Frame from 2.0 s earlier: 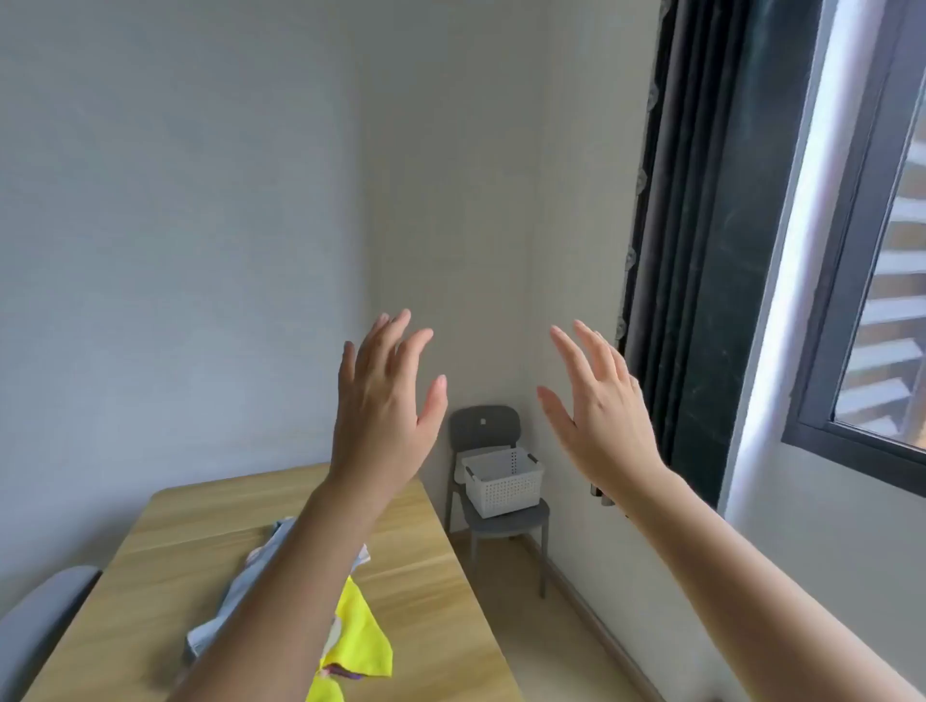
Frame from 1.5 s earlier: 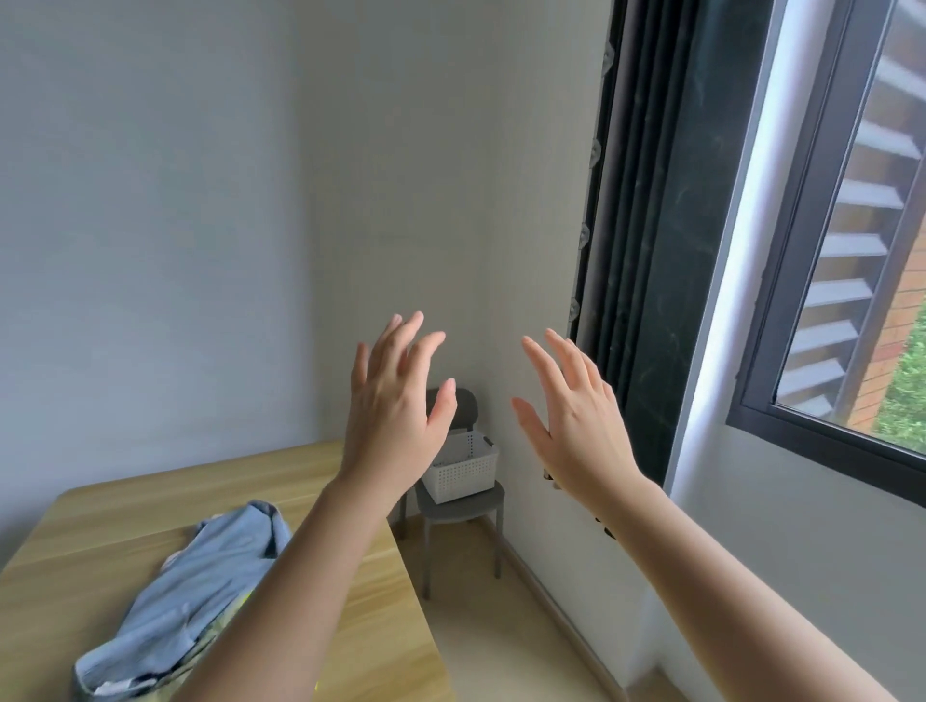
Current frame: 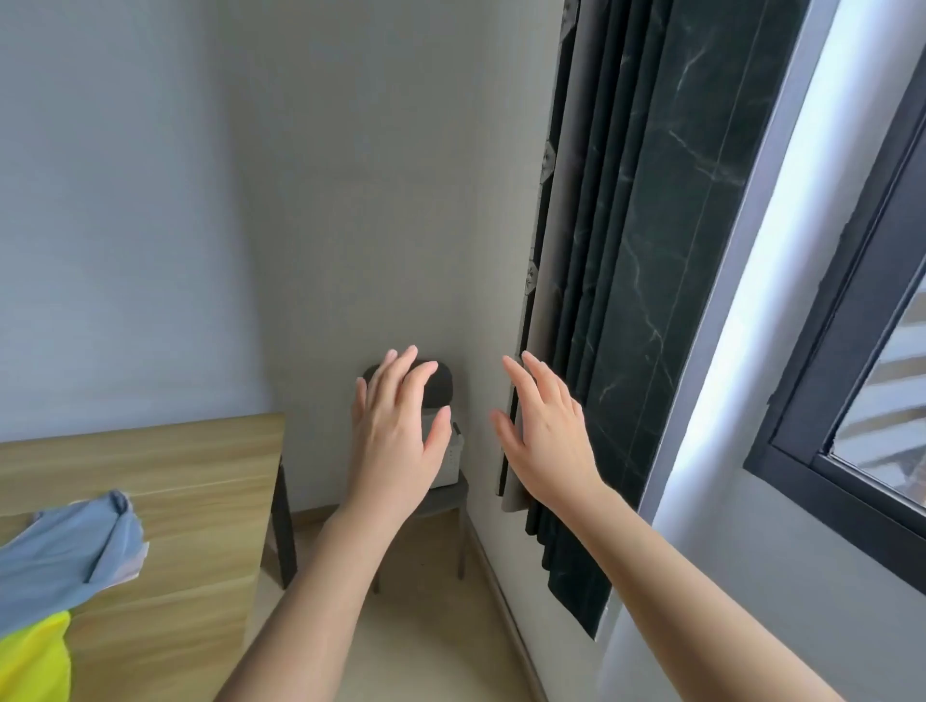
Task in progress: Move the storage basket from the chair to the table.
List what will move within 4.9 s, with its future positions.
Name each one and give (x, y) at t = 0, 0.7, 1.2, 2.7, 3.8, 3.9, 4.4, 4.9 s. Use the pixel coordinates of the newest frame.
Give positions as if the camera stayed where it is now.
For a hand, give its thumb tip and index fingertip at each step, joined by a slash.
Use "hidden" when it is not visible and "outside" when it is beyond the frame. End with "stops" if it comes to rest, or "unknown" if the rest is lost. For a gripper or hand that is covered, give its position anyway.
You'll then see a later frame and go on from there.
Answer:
white perforated storage basket: (443, 452) (443, 452) (443, 452) (414, 453) (388, 413) (382, 421) (376, 428) (352, 465)
left hand: (441, 405)/(433, 368) (403, 362)/(400, 345) (408, 347)/(403, 335) (386, 432)/(374, 430) (339, 385)/(341, 389) (328, 395)/(329, 395) (315, 411)/(322, 388) (299, 472)/(293, 455)
right hand: (493, 406)/(507, 354) (444, 361)/(453, 338) (438, 346)/(444, 330) (449, 421)/(453, 415) (430, 375)/(431, 376) (425, 379)/(426, 381) (424, 402)/(424, 396) (407, 454)/(406, 447)

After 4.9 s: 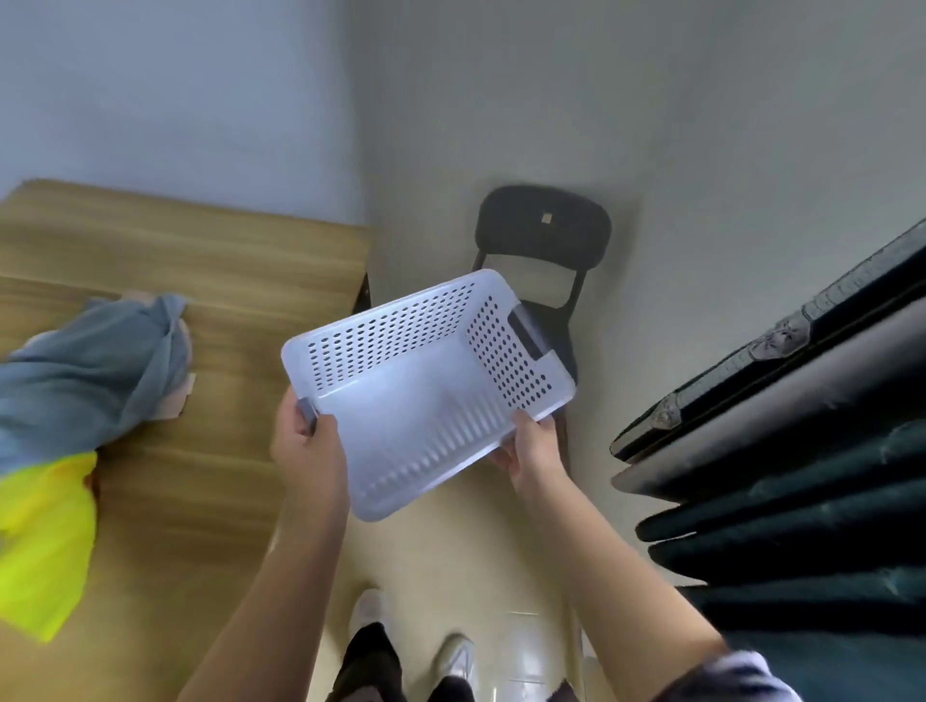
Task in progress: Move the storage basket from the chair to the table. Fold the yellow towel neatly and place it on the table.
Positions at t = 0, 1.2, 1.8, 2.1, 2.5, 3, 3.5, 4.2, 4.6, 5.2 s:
white perforated storage basket: (425, 391) (146, 479) (159, 496) stops
left hand: (329, 425)/(327, 388) (32, 622)/(14, 609) outside outside outside outside outside outside outside outside
right hand: (510, 416)/(513, 397) (165, 571)/(220, 518) outside outside outside outside outside outside outside outside

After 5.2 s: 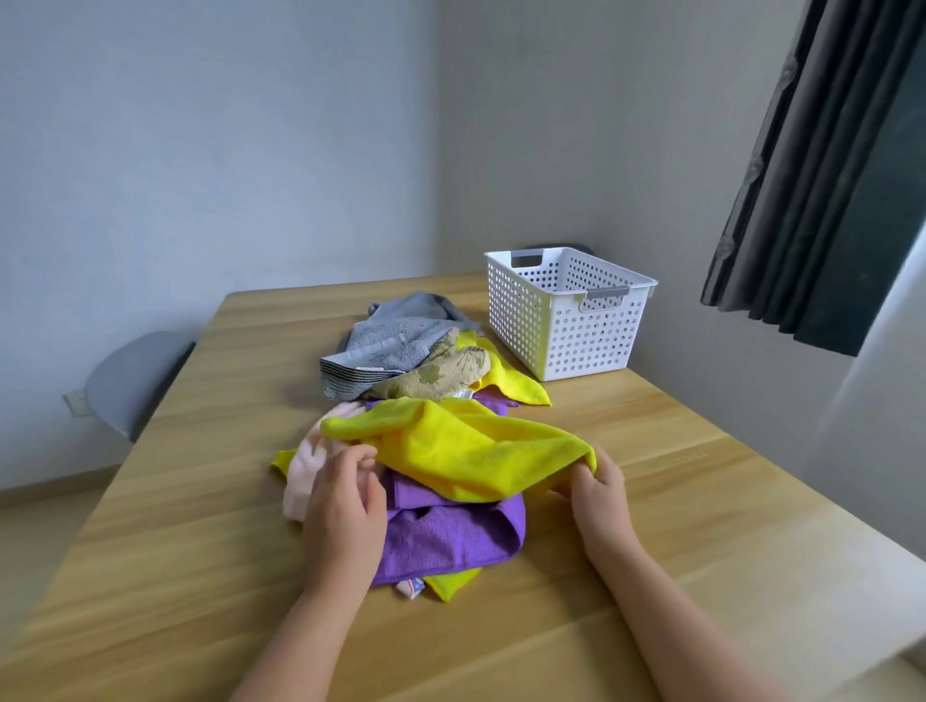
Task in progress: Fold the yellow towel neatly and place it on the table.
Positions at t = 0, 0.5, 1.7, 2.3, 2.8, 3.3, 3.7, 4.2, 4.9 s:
yellow towel: (460, 446) (461, 452) (414, 492) (431, 525) (443, 530) (473, 497) (483, 432) (511, 274) (564, 388)
left hand: (367, 469)/(372, 452) (398, 451)/(406, 442) (365, 466)/(363, 455) (380, 495)/(372, 446) (357, 523)/(367, 491) (358, 456)/(374, 452) (329, 276)/(325, 226) (358, 4)/(336, 25) (387, 269)/(381, 297)
right hand: (573, 470)/(549, 447) (545, 455)/(542, 456) (451, 482)/(446, 478) (464, 430)/(477, 414) (526, 442)/(512, 431) (607, 348)/(601, 361) (727, 233)/(728, 252) outside/(729, 2) (814, 227)/(800, 239)

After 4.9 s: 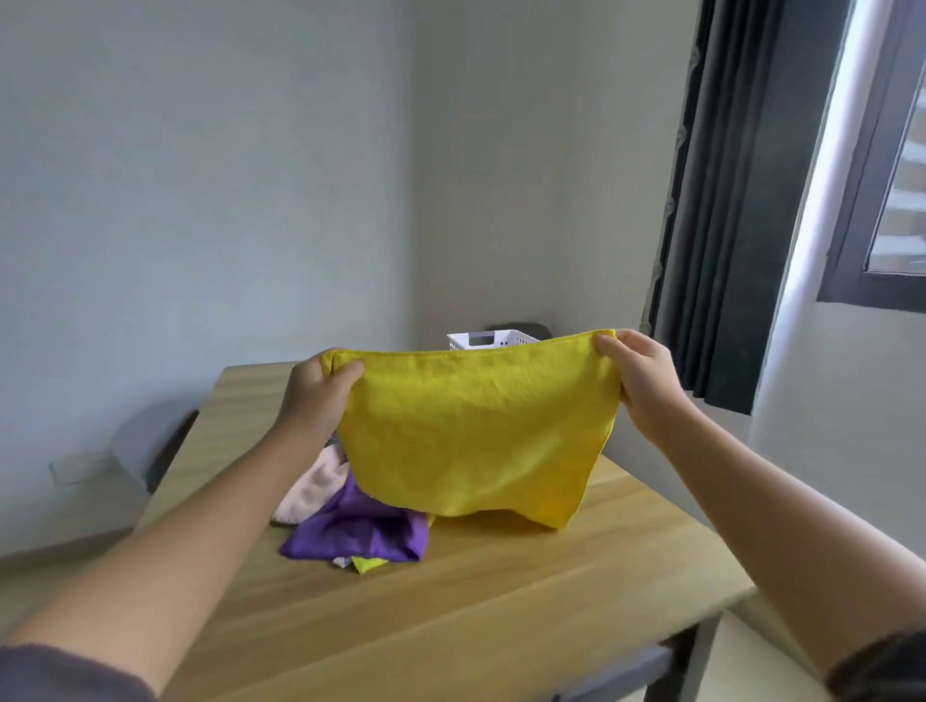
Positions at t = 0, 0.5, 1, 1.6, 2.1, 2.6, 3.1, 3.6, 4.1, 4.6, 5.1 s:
yellow towel: (475, 430) (471, 591) (485, 590) (423, 565) (420, 564) (424, 553) (425, 547) (419, 545) (419, 551) (431, 508) (442, 502)
left hand: (367, 361)/(363, 375) (364, 529)/(358, 544) (414, 507)/(415, 484) (348, 515)/(354, 490) (357, 519)/(353, 519) (357, 499)/(364, 486) (350, 487)/(333, 479) (342, 484)/(338, 483) (329, 506)/(335, 508) (338, 439)/(338, 443) (329, 420)/(322, 434)
right hand: (595, 337)/(587, 343) (574, 515)/(573, 530) (561, 533)/(561, 535) (498, 500)/(499, 501) (497, 507)/(499, 500) (506, 493)/(504, 494) (508, 477)/(514, 483) (502, 482)/(508, 463) (509, 486)/(505, 470) (539, 443)/(536, 452) (551, 422)/(548, 428)

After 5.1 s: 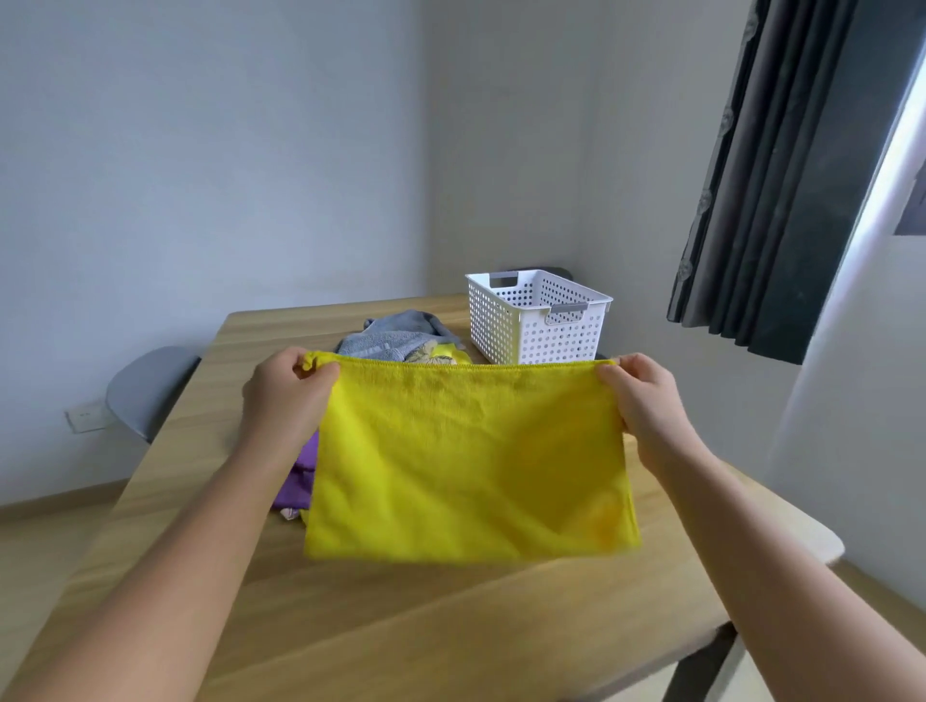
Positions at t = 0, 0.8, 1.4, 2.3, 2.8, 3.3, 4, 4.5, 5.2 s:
yellow towel: (470, 459) (465, 450) (492, 542) (514, 547) (533, 551) (534, 569) (538, 544) (545, 545) (528, 559)
left hand: (332, 362)/(326, 378) (341, 389)/(341, 402) (377, 476)/(371, 461) (500, 549)/(461, 503) (487, 586)/(473, 515) outside/(477, 584) (475, 474)/(458, 464) (494, 480)/(507, 474) (509, 545)/(470, 532)
right hand: (602, 366)/(599, 373) (596, 379)/(589, 385) (586, 454)/(588, 447) (529, 499)/(514, 458) (536, 660)/(512, 549) (572, 668)/(525, 626) (616, 500)/(618, 522) (619, 495)/(608, 452) (551, 513)/(555, 458)

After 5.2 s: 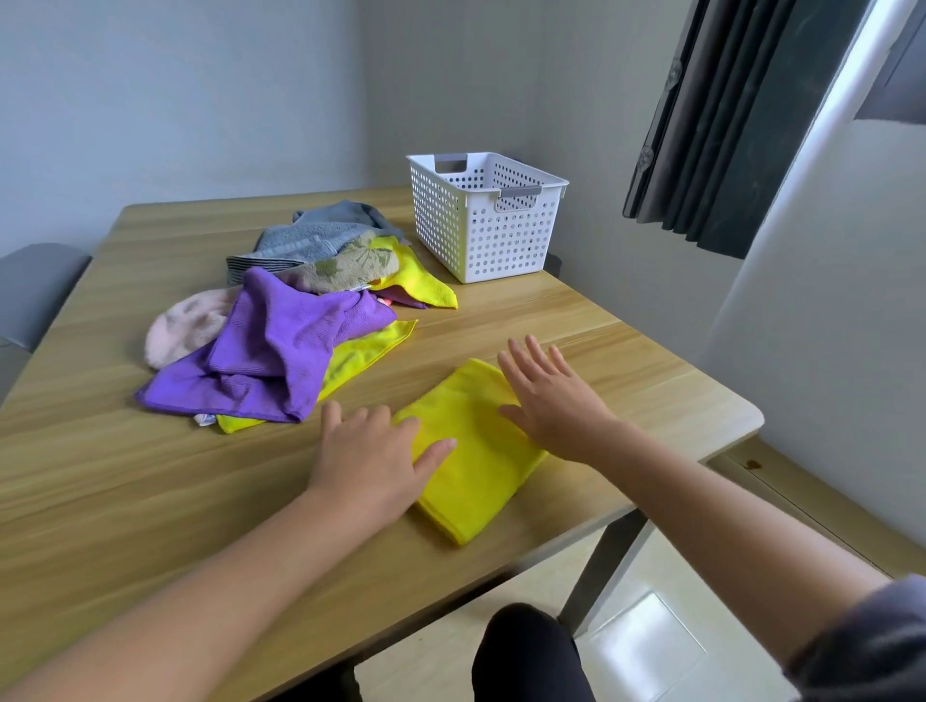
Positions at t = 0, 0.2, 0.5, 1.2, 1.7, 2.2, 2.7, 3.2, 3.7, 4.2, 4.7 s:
yellow towel: (470, 447) (465, 456) (469, 449) (453, 436) (432, 414) (447, 452) (464, 519) (456, 481) (456, 450) stops
left hand: (448, 435)/(410, 426) (436, 423)/(429, 393) (451, 434)/(444, 390) (438, 395)/(421, 360) (414, 375)/(398, 347) (442, 530)/(439, 427) (431, 641)/(459, 495) (405, 483)/(398, 476) (405, 429)/(397, 431) (399, 417)/(376, 387) (451, 479)/(443, 409)
right hand: (494, 403)/(500, 349) (480, 435)/(490, 385) (475, 445)/(484, 388) (456, 405)/(473, 365) (437, 387)/(452, 345) (487, 552)/(459, 438) (520, 581)/(481, 514) (525, 466)/(537, 492) (521, 417)/(525, 420) (518, 418)/(527, 397) (508, 421)/(477, 386)

